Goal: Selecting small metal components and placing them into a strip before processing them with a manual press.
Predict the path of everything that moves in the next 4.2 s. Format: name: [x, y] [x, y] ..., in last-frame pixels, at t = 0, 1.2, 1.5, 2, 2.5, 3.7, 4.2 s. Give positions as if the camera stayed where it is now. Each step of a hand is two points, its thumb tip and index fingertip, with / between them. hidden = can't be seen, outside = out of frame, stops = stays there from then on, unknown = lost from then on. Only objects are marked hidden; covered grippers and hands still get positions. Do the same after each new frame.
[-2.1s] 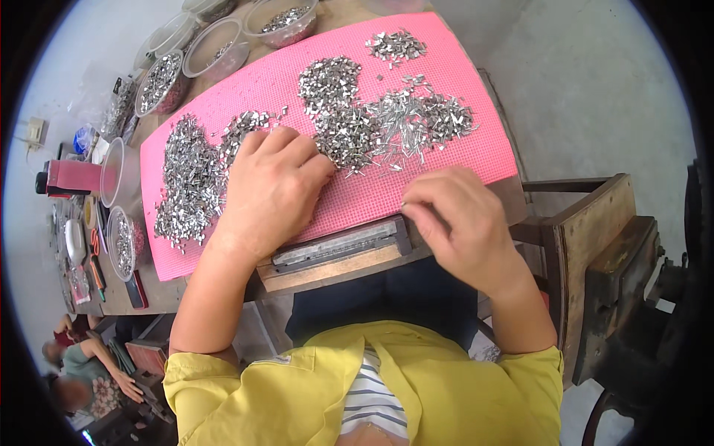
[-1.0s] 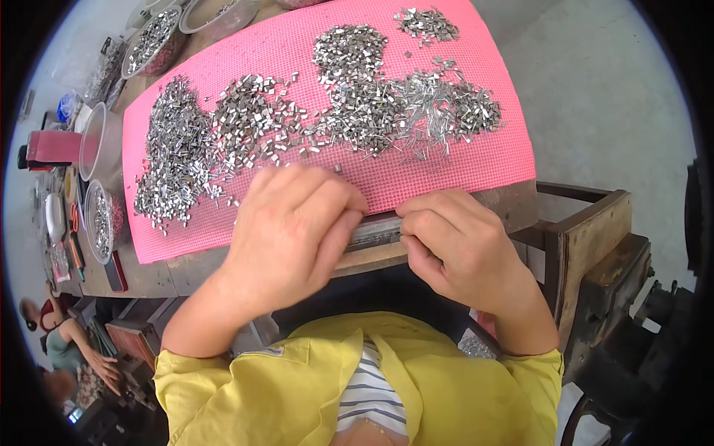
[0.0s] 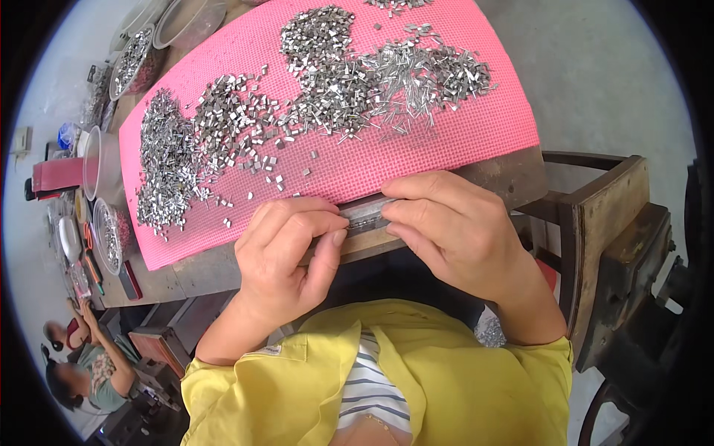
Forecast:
dark metal slotted strip jig: [357, 219] [347, 230] [348, 228] [361, 220] stops
left hand: [334, 229]/[336, 224] [332, 243]/[327, 207] [334, 247]/[329, 207] [330, 137]/[321, 135] [342, 177]/[334, 171] [350, 228]/[350, 223] [345, 230]/[349, 223]
right hand: [398, 226]/[394, 212] [418, 240]/[395, 199] [415, 246]/[396, 199] [356, 143]/[372, 143] [389, 197]/[391, 189] [399, 223]/[379, 193] [401, 220]/[381, 188]

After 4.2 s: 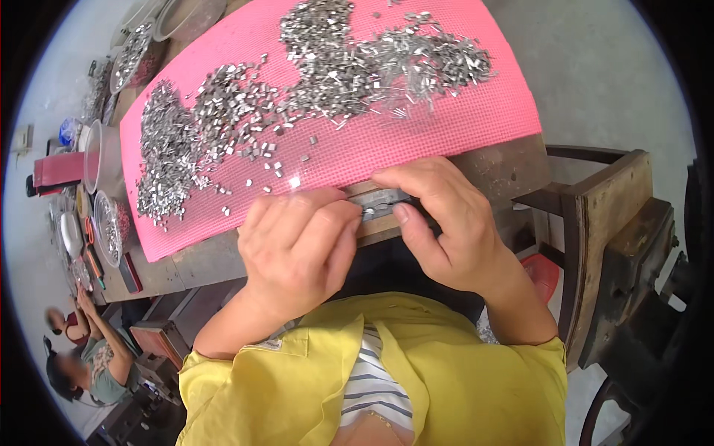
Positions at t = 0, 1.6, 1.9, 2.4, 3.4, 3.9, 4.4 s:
left hand: [346, 218]/[350, 209] [205, 207]/[203, 198] [227, 214]/[223, 204] [216, 213]/[209, 207] [219, 219]/[214, 216] [309, 230]/[305, 223] [307, 231]/[305, 224]
right hand: [403, 207]/[383, 173] [271, 202]/[238, 188] [270, 182]/[240, 178] [281, 196]/[267, 192] [286, 179]/[280, 176] [352, 214]/[334, 205] [335, 227]/[327, 220]

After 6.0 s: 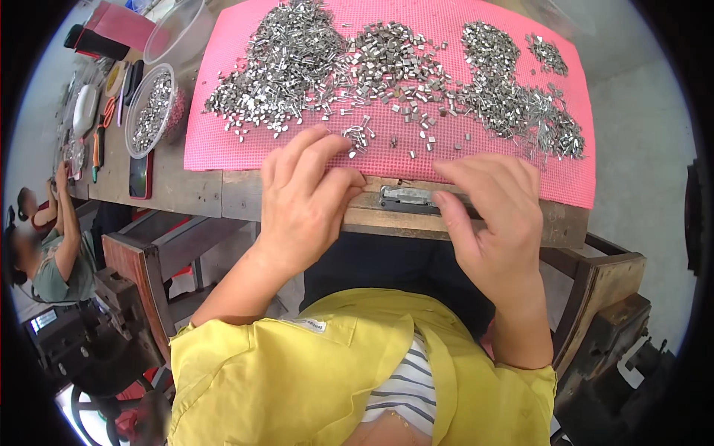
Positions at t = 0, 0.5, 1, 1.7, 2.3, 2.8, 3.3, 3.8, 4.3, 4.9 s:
left hand: [341, 185]/[344, 177] [297, 136]/[303, 118] [297, 147]/[294, 139] [310, 167]/[307, 162] [412, 204]/[420, 197] [417, 208]/[434, 203] [414, 210]/[431, 198] [333, 203]/[331, 188] [357, 163]/[345, 159] [330, 131]/[325, 120]
right hand: [442, 197]/[443, 168] [406, 150]/[405, 148] [466, 192]/[465, 185] [461, 215]/[463, 205] [457, 219]/[460, 199] [482, 214]/[491, 183] [477, 213]/[482, 187] [476, 211]/[482, 185] [464, 204]/[468, 180] [387, 118]/[385, 115]

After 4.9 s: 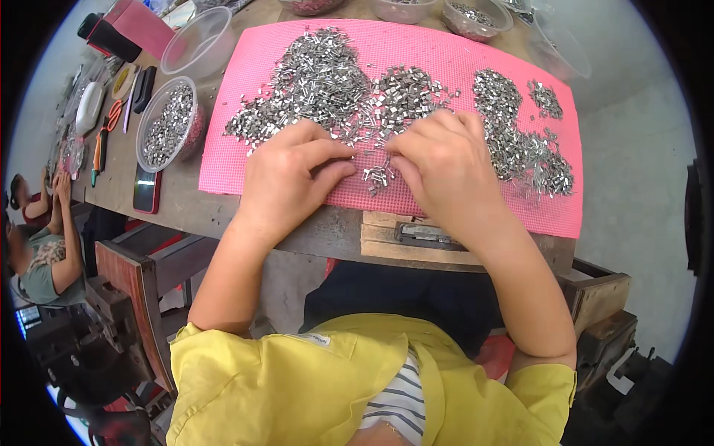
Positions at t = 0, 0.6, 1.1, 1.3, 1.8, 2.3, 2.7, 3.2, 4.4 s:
left hand: [347, 165]/[344, 154] [337, 153]/[333, 145] [347, 162]/[347, 150] [353, 152]/[354, 146] [388, 172]/[375, 163] [385, 181]/[387, 178] [438, 239]/[446, 233] [439, 242]/[453, 237] [348, 174]/[355, 164]
right hand: [402, 157]/[400, 154] [395, 139]/[390, 135] [502, 202]/[503, 189] [515, 231]/[515, 218] [480, 251]/[484, 240] [474, 251]/[479, 238] [476, 254]/[478, 236] [500, 240]/[509, 219] [516, 197]/[520, 194]

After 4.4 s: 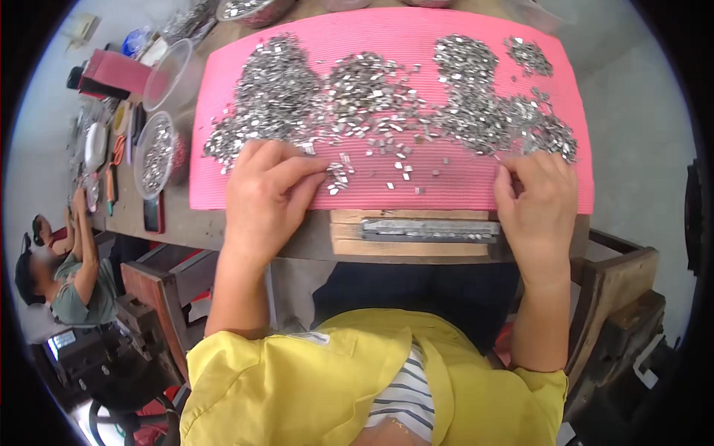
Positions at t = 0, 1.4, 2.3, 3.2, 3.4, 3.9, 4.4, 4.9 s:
left hand: [313, 175]/[316, 164] [357, 190]/[361, 187] [427, 232]/[433, 227] [432, 235]/[441, 223] [450, 183]/[465, 175] [463, 172]/[470, 162] [449, 174]/[448, 167] [436, 206]/[446, 201]
right hand: [506, 173]/[509, 169] [504, 166]/[506, 166] [465, 240]/[473, 231] [485, 239]/[491, 224] [513, 210]/[520, 199] [506, 184]/[509, 182] [521, 208]/[513, 195] [473, 240]/[478, 221]

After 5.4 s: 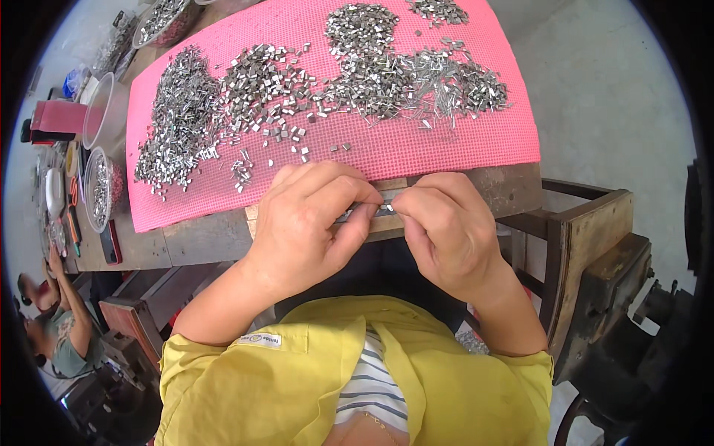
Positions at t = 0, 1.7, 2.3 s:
left hand: [361, 207]/[366, 202] [356, 206]/[362, 202] [348, 219]/[366, 183]
right hand: [401, 217]/[395, 196] [395, 215]/[398, 195] [395, 230]/[398, 181]

